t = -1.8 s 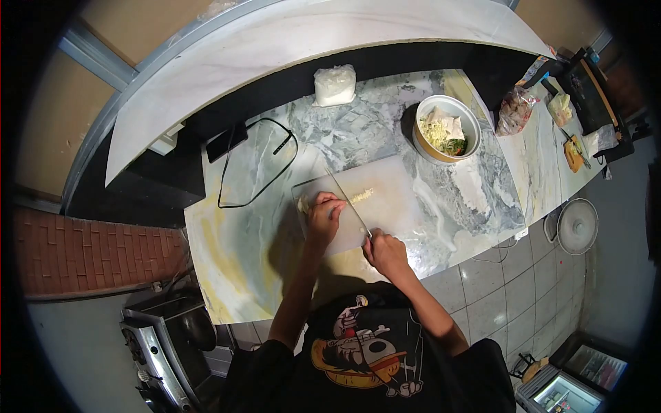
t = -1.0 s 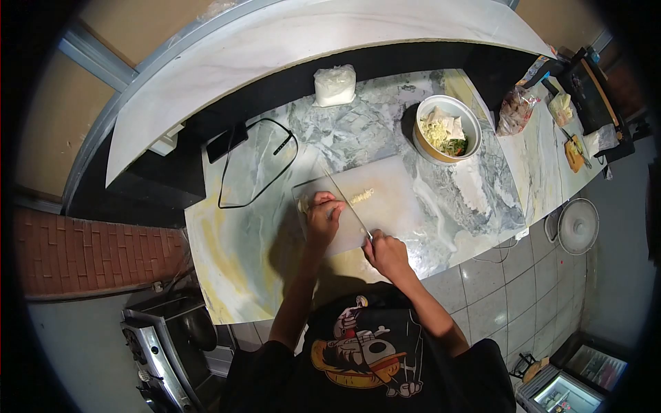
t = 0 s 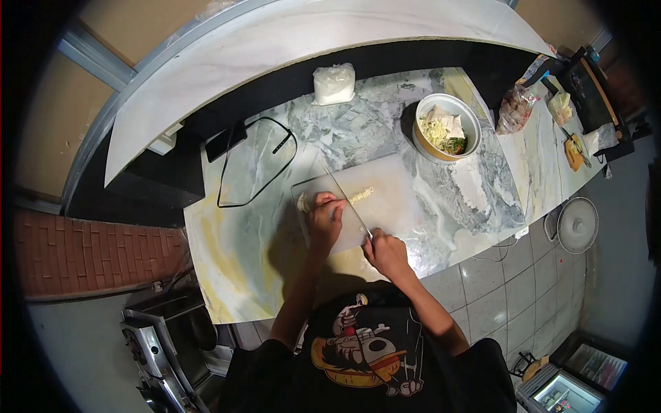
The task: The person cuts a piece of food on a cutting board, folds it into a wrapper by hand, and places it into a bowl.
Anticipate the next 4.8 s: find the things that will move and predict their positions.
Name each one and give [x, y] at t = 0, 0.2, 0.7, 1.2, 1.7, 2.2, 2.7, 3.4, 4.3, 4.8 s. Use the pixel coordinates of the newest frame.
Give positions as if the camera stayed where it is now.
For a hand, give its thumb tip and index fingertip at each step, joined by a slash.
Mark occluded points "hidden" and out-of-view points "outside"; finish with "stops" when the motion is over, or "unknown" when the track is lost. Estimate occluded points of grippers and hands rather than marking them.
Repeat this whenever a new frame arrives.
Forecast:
long kitchen knife: [351, 204] [352, 204] [350, 204] [351, 204] [351, 205] [350, 204] [355, 209] [386, 203] [372, 215] [370, 216]
left hand: [342, 206]/[343, 203] [343, 206]/[343, 203] [343, 206]/[342, 202] [342, 206]/[341, 203] [342, 206]/[342, 203] [342, 206]/[341, 203] [343, 206]/[341, 203] [349, 203]/[350, 198] [357, 212]/[357, 194] [354, 208]/[356, 197]
right hand: [367, 239]/[377, 240] [367, 239]/[377, 238] [366, 238]/[376, 237] [366, 238]/[376, 238] [367, 239]/[377, 238] [367, 239]/[377, 238] [371, 243]/[379, 241] [394, 236]/[401, 240] [385, 239]/[395, 246] [386, 238]/[394, 245]

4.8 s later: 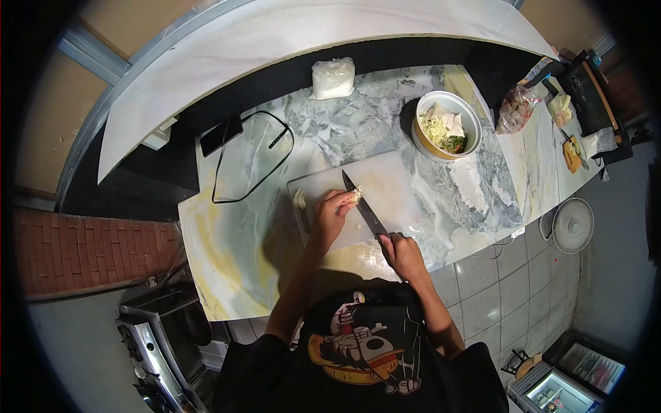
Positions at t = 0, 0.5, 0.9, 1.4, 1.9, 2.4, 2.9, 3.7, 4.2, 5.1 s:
long kitchen knife: [368, 214] [387, 206] [457, 158] [459, 136] [459, 147] [399, 192] [391, 207] [467, 192] [468, 185] [478, 175]
pale yellow sliced food strip: [356, 195] [374, 186] [451, 130] [445, 126] hidden hidden hidden hidden hidden hidden
left hand: [352, 205]/[354, 194] [370, 191]/[373, 180] [443, 137]/[447, 126] [435, 119]/[439, 114] [438, 116]/[440, 112] [355, 199]/[355, 183] [361, 190]/[359, 187] [429, 121]/[430, 114] [433, 140]/[431, 139] [450, 130]/[450, 128]
right hand: [383, 236]/[391, 243] [403, 230]/[409, 239] [466, 191]/[469, 206] [467, 177]/[474, 186] [465, 177]/[472, 186] [416, 226]/[422, 221] [404, 239]/[410, 234] [465, 214]/[464, 217] [458, 206]/[456, 213] [471, 197]/[469, 206]

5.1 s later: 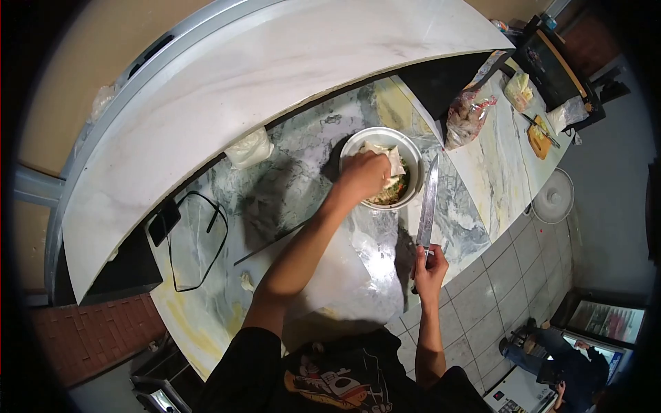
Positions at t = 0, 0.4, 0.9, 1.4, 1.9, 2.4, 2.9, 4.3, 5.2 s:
long kitchen knife: [427, 217] [414, 218] [401, 215] [337, 245] [318, 247] [314, 255] stops
pale thin wrapper sheet: hidden [377, 161] [338, 185] [301, 240] [287, 276] [292, 280] [301, 280] [292, 280] [298, 311]
left hand: [384, 177]/[383, 173] [376, 164]/[376, 163] [339, 186]/[348, 172] [297, 242]/[302, 221] [286, 283]/[286, 260] [299, 288]/[296, 269] [292, 281]/[299, 269] [288, 284]/[284, 273] [290, 307]/[294, 297]
right hand: [420, 246]/[420, 253] [409, 249]/[410, 251] [390, 252]/[389, 258] [347, 273]/[354, 272] [332, 269]/[337, 262] [305, 295]/[302, 288] [307, 289]/[309, 281] [300, 287]/[300, 279] [301, 310]/[298, 301]

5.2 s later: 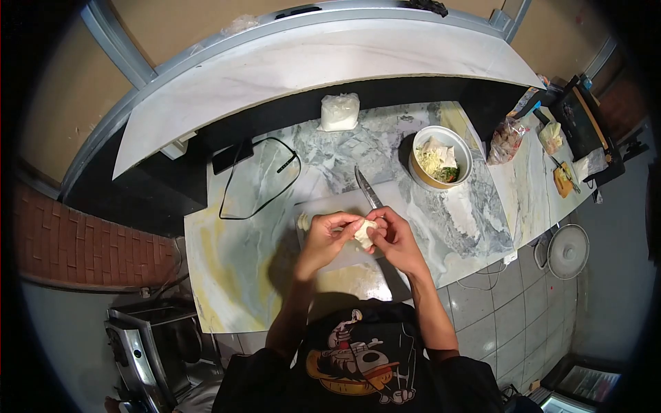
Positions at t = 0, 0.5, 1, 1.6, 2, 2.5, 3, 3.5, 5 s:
pale thin wrapper sheet: [365, 232] [372, 221] [369, 230] [371, 227] [374, 233] [370, 234] [371, 235] [363, 233] [362, 234]
right hand: [369, 229]/[369, 221] [373, 220]/[379, 225] [376, 227]/[376, 222] [376, 230]/[377, 224] [382, 234]/[381, 227] [379, 235]/[379, 227] [374, 238]/[375, 226] [369, 234]/[368, 226] [366, 233]/[368, 232]

